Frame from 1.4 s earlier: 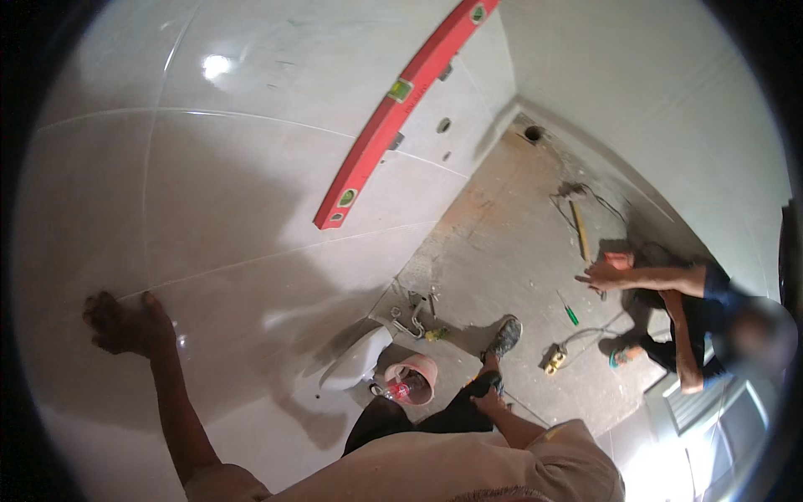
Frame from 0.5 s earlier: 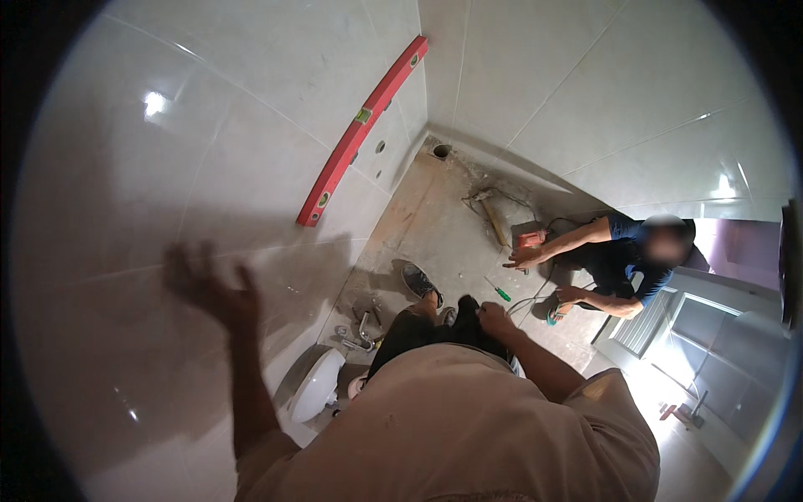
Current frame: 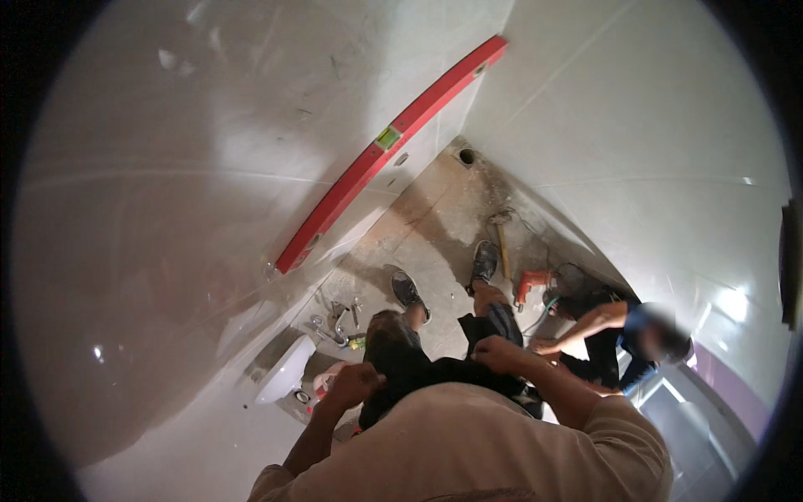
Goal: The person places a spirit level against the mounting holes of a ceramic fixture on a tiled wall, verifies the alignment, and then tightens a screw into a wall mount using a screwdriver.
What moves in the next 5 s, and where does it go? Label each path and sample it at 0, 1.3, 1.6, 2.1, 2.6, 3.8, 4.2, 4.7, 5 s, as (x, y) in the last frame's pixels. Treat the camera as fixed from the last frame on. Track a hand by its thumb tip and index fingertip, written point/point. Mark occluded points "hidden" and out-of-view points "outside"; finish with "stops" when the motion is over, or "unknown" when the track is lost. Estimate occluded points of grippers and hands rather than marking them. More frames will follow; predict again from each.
red spirit level: (386, 146) (386, 140) (376, 132) (377, 132) (381, 128) (380, 128) (377, 129) (360, 160) (348, 169)
left hand: (383, 381)/(372, 381) (307, 273)/(266, 277) (296, 243)/(263, 265) (303, 243)/(263, 262) (303, 241)/(270, 258) (306, 241)/(274, 258) (302, 241)/(270, 260) (295, 238)/(264, 259) (306, 237)/(262, 257)
right hand: (474, 358)/(475, 357) (491, 58)/(470, 61) (482, 49)/(468, 58) (484, 51)/(470, 56) (482, 46)/(468, 55) (481, 47)/(469, 55) (480, 48)/(466, 53) (489, 58)/(474, 68) (487, 54)/(473, 63)

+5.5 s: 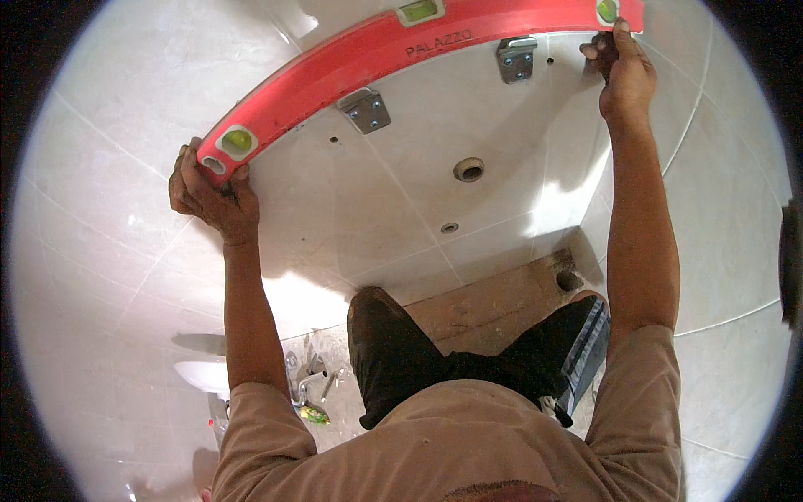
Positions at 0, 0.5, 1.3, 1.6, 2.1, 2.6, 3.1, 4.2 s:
red spirit level: (425, 28) (418, 24) (423, 26) (424, 25) (415, 25) stops

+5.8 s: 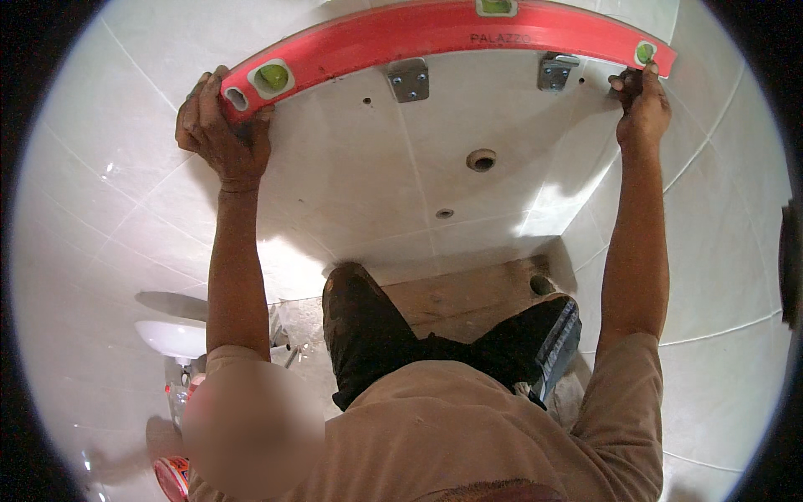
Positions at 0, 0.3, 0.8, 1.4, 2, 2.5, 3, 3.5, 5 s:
red spirit level: (493, 24) (490, 25) (486, 22) (485, 22) (485, 22) (494, 21) (478, 29) (477, 22) hidden
left hand: (270, 97)/(217, 73) (270, 97)/(217, 75) (267, 93)/(216, 71) (265, 95)/(215, 75) (269, 98)/(215, 77) (288, 92)/(226, 71) (433, 13)/outside (443, 29)/(422, 6) unknown
right hand: (648, 66)/(632, 68) (646, 66)/(630, 67) (647, 65)/(630, 75) (649, 63)/(654, 75) (623, 48)/(649, 69) (621, 53)/(645, 73) (624, 50)/(650, 72) (610, 43)/(642, 66) (530, 318)/(532, 312)

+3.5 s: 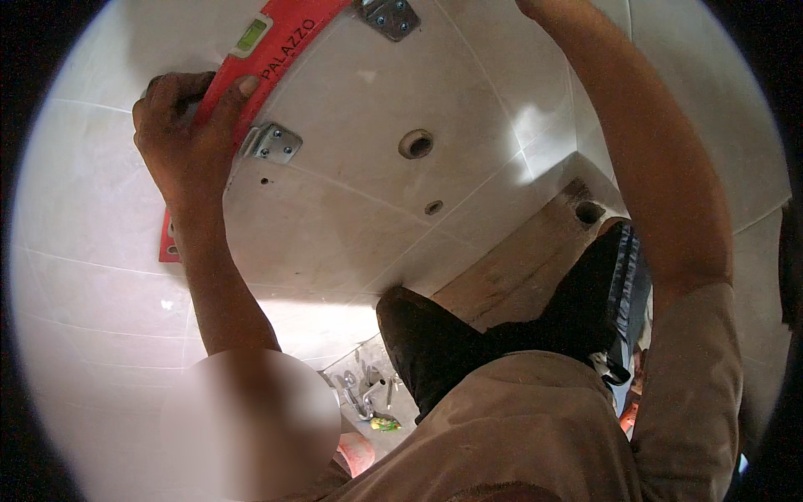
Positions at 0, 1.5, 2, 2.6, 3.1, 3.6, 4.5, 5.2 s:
red spirit level: (267, 45) hidden hidden (218, 130) (237, 62) (246, 43) (240, 59) (233, 60)
right hand: outside (583, 262)/(584, 254) (657, 395)/(654, 400) (639, 320)/(638, 320) (558, 246)/(561, 235) (558, 248)/(562, 239) (551, 255)/(557, 244) (555, 254)/(560, 243)

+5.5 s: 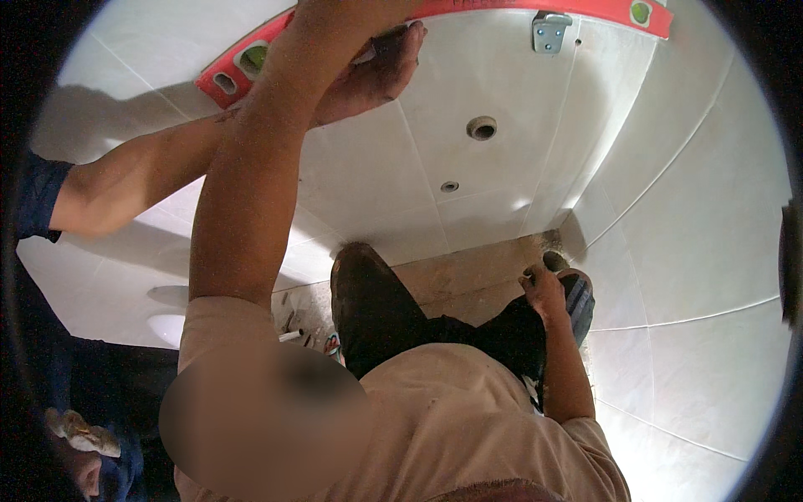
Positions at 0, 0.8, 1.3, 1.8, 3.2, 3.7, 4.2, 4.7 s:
red spirit level: (458, 4) (244, 77) (470, 0) outside (542, 241) (543, 233) stops
left hand: outside outside outside outside (340, 170)/(337, 169) (403, 152)/(396, 118) (422, 109)/(399, 66) (384, 105)/(367, 81)
right hand: (524, 280)/(530, 273) (522, 282)/(526, 276) (588, 24)/(562, 36) outside/(555, 0) (557, 198)/(586, 204) (554, 195)/(584, 201) (553, 193)/(584, 201) (579, 212)/(600, 223)

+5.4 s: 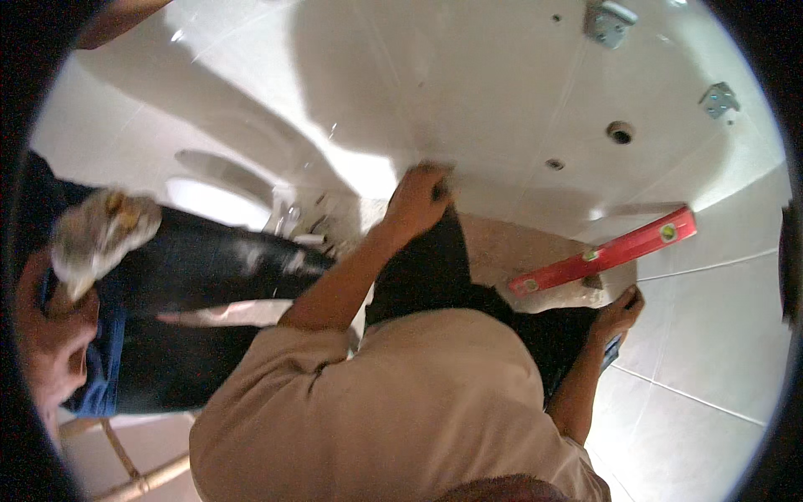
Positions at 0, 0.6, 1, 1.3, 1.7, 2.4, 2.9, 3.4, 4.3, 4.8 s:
left hand: (451, 192)/(448, 166) (447, 235)/(445, 209) (445, 235)/(446, 210) (447, 234)/(444, 210) (447, 234)/(445, 209) (447, 233)/(444, 209) (447, 233)/(445, 208) (447, 233)/(443, 209) (519, 157)/(512, 117) (580, 32)/(588, 16)
right hand: (631, 287)/(633, 286) (574, 270)/(573, 271) (581, 269)/(580, 268) (578, 268)/(578, 268) stops

